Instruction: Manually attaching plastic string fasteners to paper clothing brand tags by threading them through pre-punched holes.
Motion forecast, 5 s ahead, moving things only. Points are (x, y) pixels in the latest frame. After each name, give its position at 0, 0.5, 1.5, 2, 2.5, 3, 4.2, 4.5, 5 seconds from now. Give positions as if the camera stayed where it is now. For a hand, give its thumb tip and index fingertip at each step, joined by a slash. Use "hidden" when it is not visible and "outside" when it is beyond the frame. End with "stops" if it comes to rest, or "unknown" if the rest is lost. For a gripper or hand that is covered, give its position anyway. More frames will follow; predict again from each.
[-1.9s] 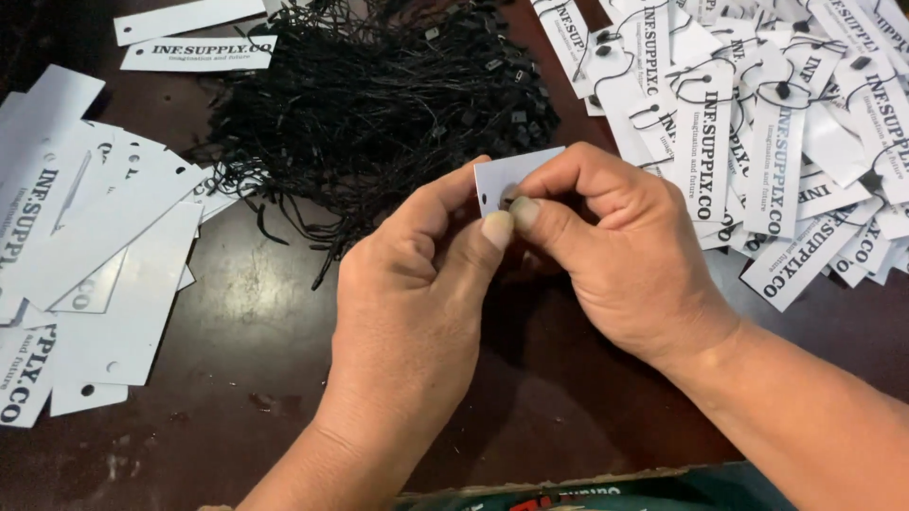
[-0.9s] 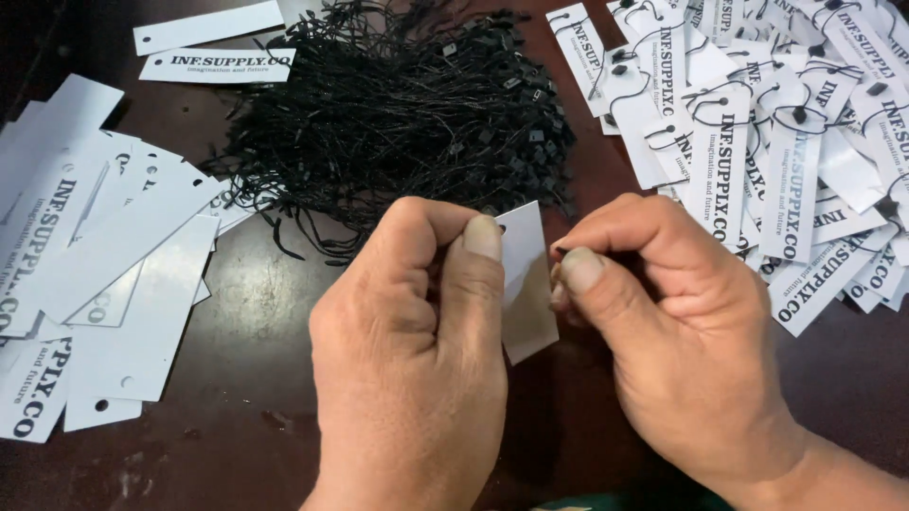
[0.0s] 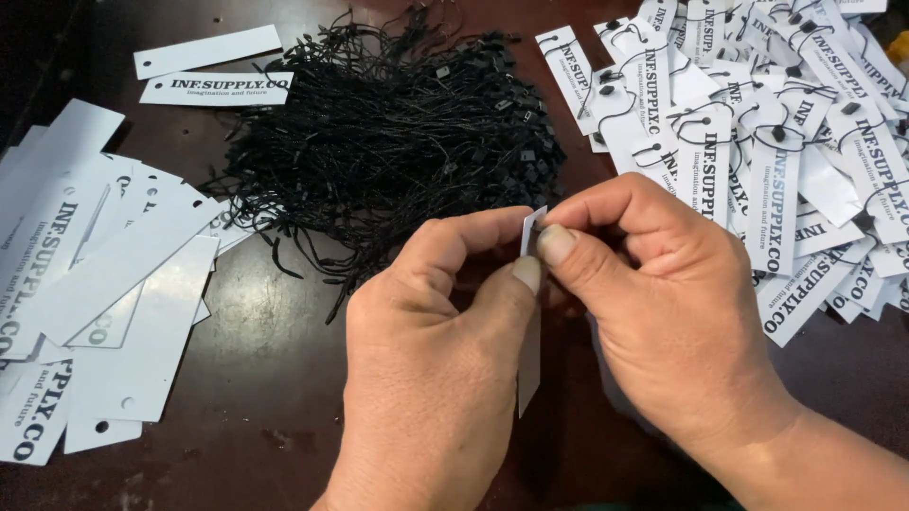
white paper brand tag: (530, 312) (532, 316) (649, 356) (498, 328) (481, 240) (564, 255) (594, 247) (583, 241) (583, 253)
black string fastener: (540, 227) (546, 225) (512, 231) (493, 235) (431, 169) (528, 180) (536, 244) (552, 261) (555, 273)
left hand: (529, 262)/(538, 227) (527, 266)/(543, 236) (525, 248)/(523, 273) (453, 217)/(461, 260) (427, 162)/(438, 184) (410, 183)/(406, 194) (469, 329)/(459, 288) (480, 327)/(479, 328) (474, 331)/(475, 348)
right hand: (542, 238)/(546, 240) (539, 238)/(548, 247) (541, 239)/(540, 261) (573, 238)/(488, 279) (523, 281)/(484, 288) (521, 258)/(502, 247) (591, 228)/(558, 225) (580, 288)/(572, 221) (597, 276)/(556, 251)

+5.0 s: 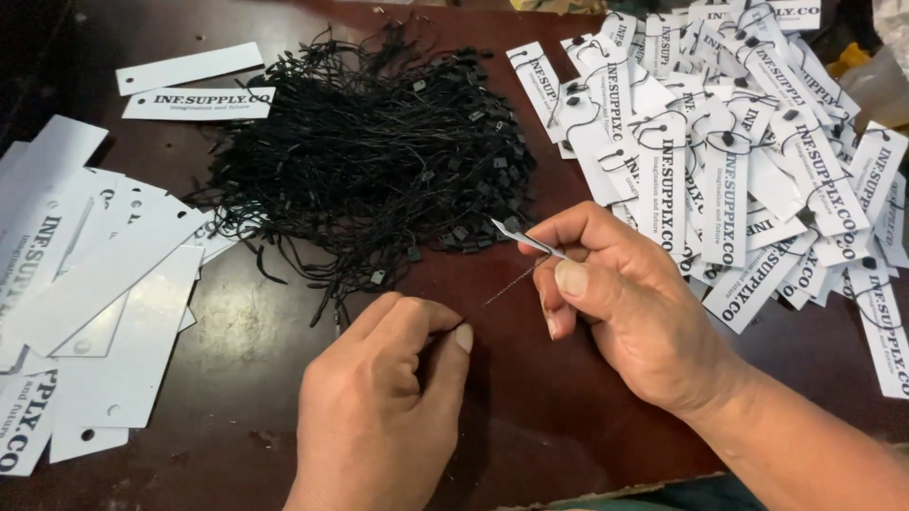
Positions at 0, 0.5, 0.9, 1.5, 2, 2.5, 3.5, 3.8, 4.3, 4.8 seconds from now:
white paper brand tag: (551, 253) (548, 253) (548, 267) (522, 290) (528, 291) (529, 300) (545, 293) (558, 302) (579, 282) (589, 294)
black string fastener: (525, 273) (524, 273) (505, 286) (504, 274) (505, 301) (509, 269) (522, 258) (531, 270) (555, 210) (571, 238)
left hand: (452, 330)/(454, 345) (455, 330)/(450, 346) (453, 327)/(447, 344) (450, 324)/(451, 328) (448, 329)/(448, 334) (455, 332)/(453, 344) (510, 312)/(521, 331) (550, 308)/(548, 331) (562, 261)/(557, 280) (575, 254)/(572, 232)
right hand: (563, 273)/(527, 252) (567, 267)/(530, 249) (568, 251)/(502, 272) (526, 284)/(493, 263) (525, 334)/(472, 255) (518, 280)/(475, 276) (544, 268)/(520, 267) (570, 265)/(528, 292) (572, 242)/(587, 219) (581, 263)/(564, 256)

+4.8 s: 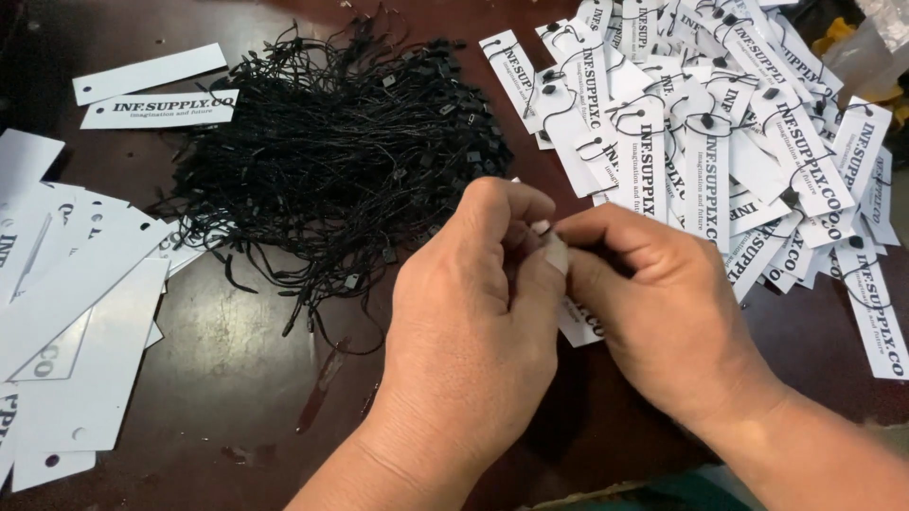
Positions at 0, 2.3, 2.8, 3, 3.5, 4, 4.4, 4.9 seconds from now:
white paper brand tag: (565, 291) (741, 194) stops
black string fastener: (545, 233) (743, 157) stops
black string fastener: hidden (540, 235) (446, 253) (450, 257) (457, 259) (458, 254) (472, 248) (481, 233)
left hand: (546, 251)/(542, 228) (87, 289)/(53, 247) (140, 272)/(92, 276) (131, 264)/(79, 269) (349, 329)/(336, 313) (396, 305)/(390, 278) (400, 297)/(396, 281) (443, 288)/(446, 203)
right hand: (557, 258)/(541, 252) (566, 250)/(559, 237) (465, 262)/(450, 237) (469, 255)/(466, 259) (479, 248)/(486, 262) (475, 241)/(498, 259) (489, 237)/(502, 250) (501, 241)/(498, 226)

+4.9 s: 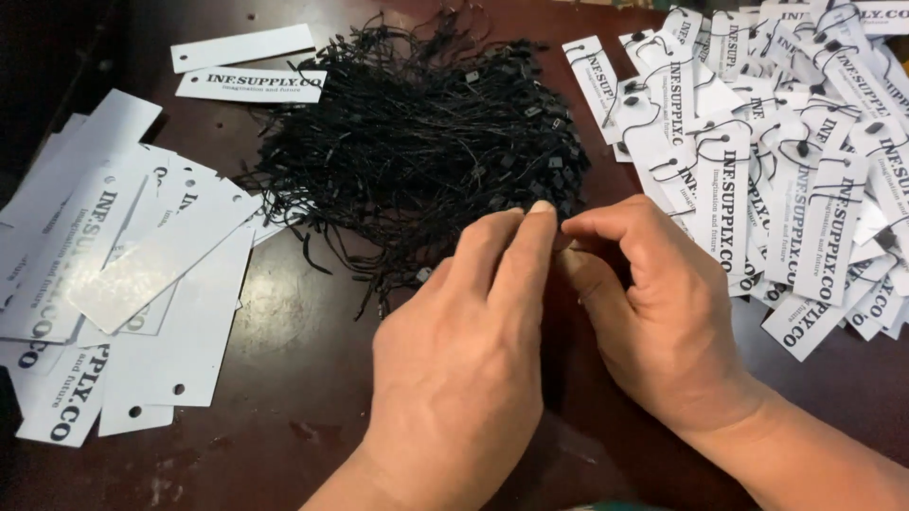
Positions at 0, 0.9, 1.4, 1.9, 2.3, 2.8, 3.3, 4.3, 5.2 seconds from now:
white paper brand tag: (166, 255) (166, 255) (166, 255) (166, 255) (166, 255) (166, 255) (173, 217) (415, 238) (541, 290)
black string fastener: (560, 241) (569, 225) (545, 212) (544, 237) (563, 281) (531, 272) (525, 270) (537, 261) (561, 246)
left hand: (522, 292)/(540, 209) (485, 184)/(479, 198) (528, 227)/(513, 254) (504, 220)/(491, 254) (541, 269)/(513, 302) (507, 264)/(471, 305) (219, 228)/(156, 228) (441, 269)/(434, 239) (521, 293)/(542, 250)
right hand: (580, 252)/(577, 236) (640, 259)/(622, 242) (551, 224)/(502, 165) (573, 249)/(558, 237) (534, 304)/(519, 251) (537, 283)/(535, 284) (538, 275)/(537, 283) (550, 267)/(547, 270) (566, 252)/(572, 259)

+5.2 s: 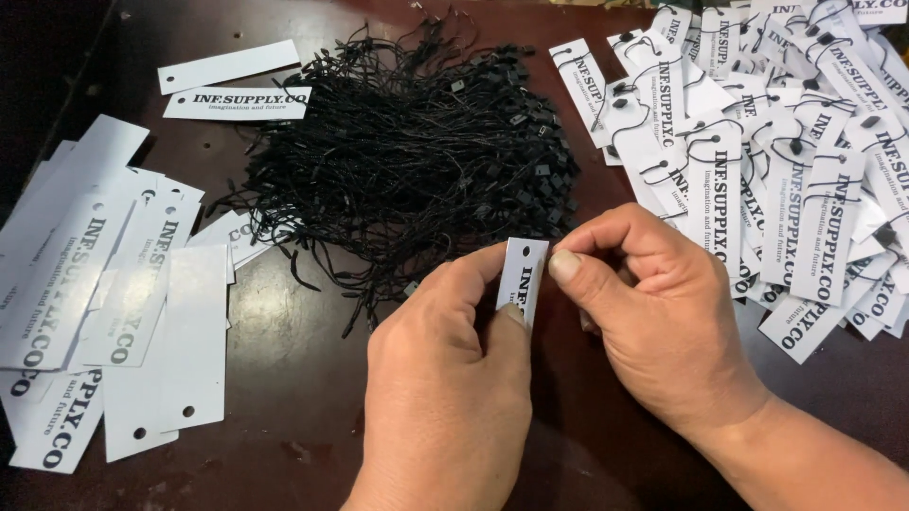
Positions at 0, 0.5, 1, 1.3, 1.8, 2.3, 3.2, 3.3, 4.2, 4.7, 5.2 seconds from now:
white paper brand tag: (514, 312) (543, 314) (552, 333) (553, 329) (564, 360) (615, 338) (582, 332) (584, 327) (596, 287) (624, 290) (614, 274)
black string fastener: (551, 253) (551, 256) (555, 244) (554, 255) (556, 258) (544, 259) hidden hidden (548, 286) (572, 286) (559, 249)
left hand: (509, 303)/(530, 257) (536, 320)/(542, 256) (543, 327)/(555, 251) (542, 324)/(553, 247) (545, 294)/(560, 262) (540, 271)/(535, 283) (530, 264)/(517, 280) (513, 265)/(515, 283) (477, 346)/(450, 381) (502, 343)/(477, 370) (498, 299)/(494, 317)
right hand: (556, 258)/(562, 265) (549, 264)/(557, 274) (557, 248)/(568, 262) (553, 262)/(562, 260) (555, 270)/(564, 272) (595, 266)/(550, 276) (548, 289)/(530, 278) (549, 287)/(530, 281) (626, 220)/(611, 182) (645, 237)/(601, 181) (616, 213)/(563, 209)

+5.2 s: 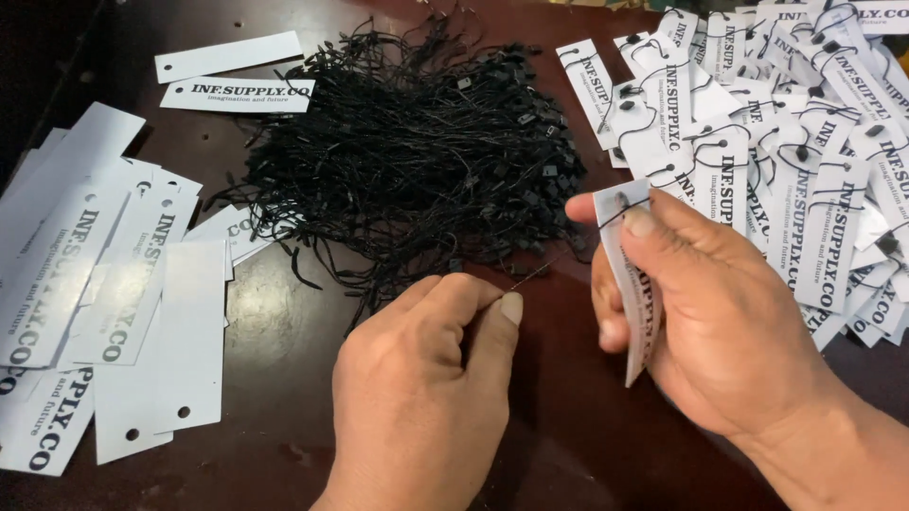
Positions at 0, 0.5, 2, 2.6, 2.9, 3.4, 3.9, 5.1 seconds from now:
white paper brand tag: (635, 280) (605, 290) (592, 304) (585, 308) (574, 302) (569, 291) (571, 299) (548, 291)
black string fastener: (568, 253) (580, 251) (573, 261) (566, 282) (549, 268) (548, 273) (556, 279) (539, 275)
left hand: (505, 302)/(500, 320) (517, 287)/(511, 322) (537, 307)/(544, 308) (549, 312)/(544, 327) (546, 314)/(539, 332) (553, 318)/(549, 327) (554, 319)/(546, 325) (546, 319)/(535, 339)
right hand: (626, 217)/(571, 212) (612, 247)/(564, 244) (551, 337)/(581, 242) (607, 300)/(580, 285) (584, 299)/(585, 259) (591, 302)/(580, 283) (592, 310)/(588, 296) (602, 302)/(576, 286)

